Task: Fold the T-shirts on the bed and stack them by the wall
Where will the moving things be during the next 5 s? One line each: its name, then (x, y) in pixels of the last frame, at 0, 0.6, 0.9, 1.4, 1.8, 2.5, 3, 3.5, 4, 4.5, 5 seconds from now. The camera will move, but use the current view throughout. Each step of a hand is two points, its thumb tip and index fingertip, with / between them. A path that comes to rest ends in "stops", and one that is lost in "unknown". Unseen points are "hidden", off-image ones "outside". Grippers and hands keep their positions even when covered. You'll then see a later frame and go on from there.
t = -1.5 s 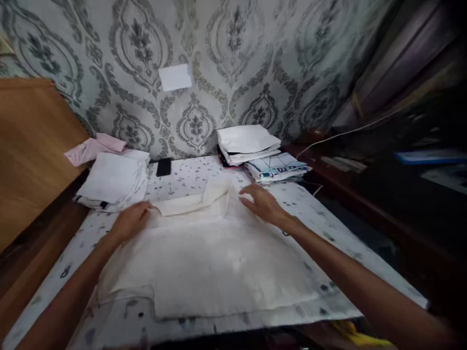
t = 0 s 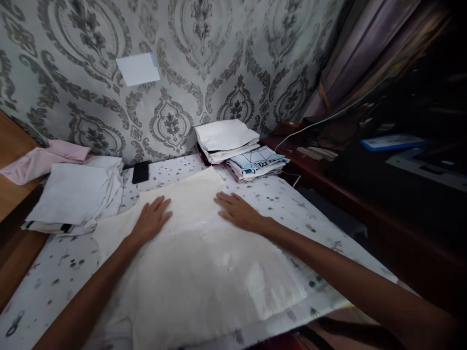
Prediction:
cream sleeveless shirt: (198, 248) (185, 252) (182, 254) (170, 247) (178, 249) (185, 250) (185, 257) (173, 261) (172, 255) (168, 246) (169, 242)
left hand: (170, 212)/(170, 201) (158, 265)/(164, 242) (190, 291)/(196, 264) (200, 289)/(203, 258) (129, 284)/(133, 257) (126, 238)/(124, 223) (141, 280)/(143, 253) outside/(158, 346) (141, 318)/(144, 320) (145, 292)/(141, 299) (144, 281)/(143, 287)
right hand: (220, 212)/(212, 201) (253, 247)/(259, 250) (265, 263)/(254, 238) (226, 264)/(216, 242) (227, 263)/(215, 243) outside outside/(172, 349) (276, 338)/(256, 306) (284, 310)/(267, 290) (262, 243)/(272, 254) (256, 236)/(262, 243)

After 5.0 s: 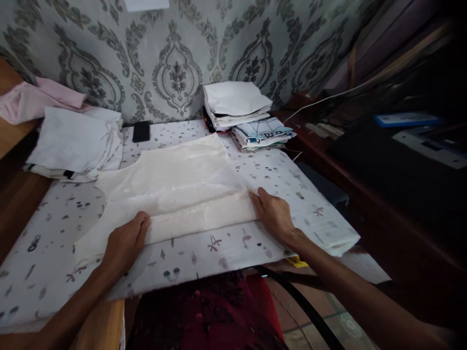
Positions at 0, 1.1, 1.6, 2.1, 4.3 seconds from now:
cream sleeveless shirt: (171, 193) (174, 191) (176, 190) (175, 191) (191, 193)
left hand: (149, 220)/(147, 226) (80, 241)/(81, 249) (86, 239)/(86, 247) (77, 242)/(81, 244) (148, 153)/(150, 149)
right hand: (252, 195)/(256, 202) (254, 183)/(262, 193) (244, 182)/(247, 186) (242, 181)/(249, 178) (210, 139)/(202, 138)

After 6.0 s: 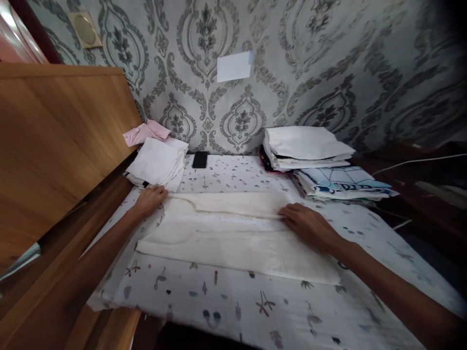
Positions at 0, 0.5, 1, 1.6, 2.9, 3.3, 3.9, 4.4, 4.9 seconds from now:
cream sleeveless shirt: (233, 231) (231, 233) (232, 233) (215, 235) (225, 234) (226, 233) (227, 233) (234, 230) (228, 231)
left hand: (162, 196)/(164, 196) (156, 198)/(166, 193) (199, 192)/(197, 182) (181, 193)/(184, 185) (230, 227)/(237, 214) (225, 217)/(229, 209) (229, 221)/(231, 211) (222, 228)/(220, 209) (177, 207)/(173, 193)
right hand: (285, 216)/(279, 218) (287, 212)/(279, 209) (258, 202)/(254, 193) (266, 202)/(266, 191) (298, 222)/(304, 220) (311, 221)/(299, 218) (310, 216)/(292, 205) (266, 221)/(265, 205) (266, 221)/(264, 207)

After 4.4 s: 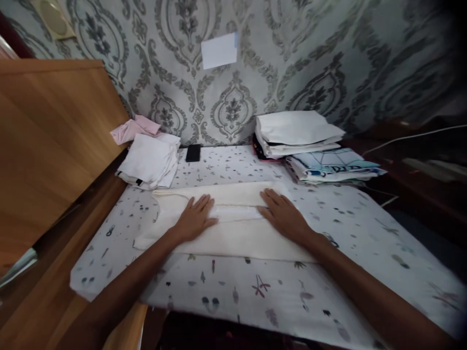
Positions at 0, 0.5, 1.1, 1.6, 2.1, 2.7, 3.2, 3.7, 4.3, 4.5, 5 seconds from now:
cream sleeveless shirt: (230, 220) (224, 221) (224, 225) (228, 221) (239, 222) (251, 221) stops
left hand: (217, 219)/(215, 201) (172, 202)/(168, 189) (154, 192)/(154, 195) (153, 195)/(150, 194) (178, 167)/(182, 166) (225, 182)/(226, 184) (234, 188)/(231, 190) (229, 198)/(233, 193) (211, 192)/(218, 191) (200, 179)/(204, 181) (207, 182)/(205, 186)
right hand: (261, 208)/(260, 194) (261, 208)/(258, 196) (137, 260)/(141, 255) (141, 239)/(140, 236) (179, 232)/(182, 227) (239, 238)/(248, 237) (240, 246)/(247, 241) (243, 243)/(246, 240) (209, 197)/(215, 187) (206, 202)/(215, 191) (207, 206)/(214, 192)

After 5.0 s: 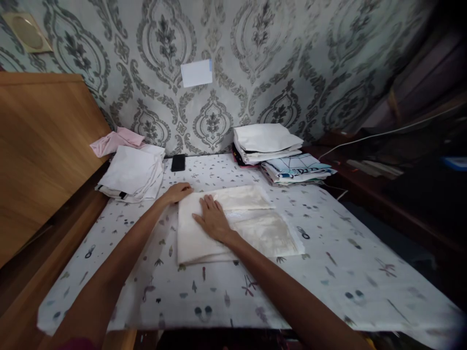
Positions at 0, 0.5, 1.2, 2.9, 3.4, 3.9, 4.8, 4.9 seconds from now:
cream sleeveless shirt: (236, 224) (235, 223) (233, 224) (237, 223) (256, 224) (257, 222) (253, 225) (253, 224)
left hand: (192, 190)/(191, 194) (188, 188)/(186, 192) (186, 259)/(186, 260) (199, 218)/(193, 212) (263, 212)/(258, 196) (281, 211)/(270, 196) (250, 204)/(249, 193) (239, 196)/(237, 188)
right hand: (194, 213)/(200, 199) (193, 215)/(200, 201) (193, 214)/(198, 207) (212, 190)/(207, 192) unknown

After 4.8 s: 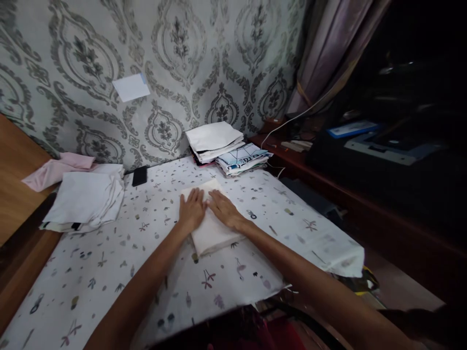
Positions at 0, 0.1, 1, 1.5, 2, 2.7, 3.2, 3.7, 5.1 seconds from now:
cream sleeveless shirt: (210, 219) (211, 218) (211, 215) (209, 216) (211, 216) (214, 217) (218, 219) (189, 226) (188, 230)
left hand: (205, 201)/(204, 190) (195, 195)/(194, 188) (183, 190)/(183, 187) (195, 268)/(209, 251) (196, 277)/(199, 270) (225, 252)/(229, 231) (200, 235)/(191, 215) (158, 217)/(158, 209) (162, 231)/(165, 231)
right hand: (206, 200)/(206, 193) (206, 203)/(208, 193) (203, 210)/(206, 195) (188, 207)/(188, 196) unknown

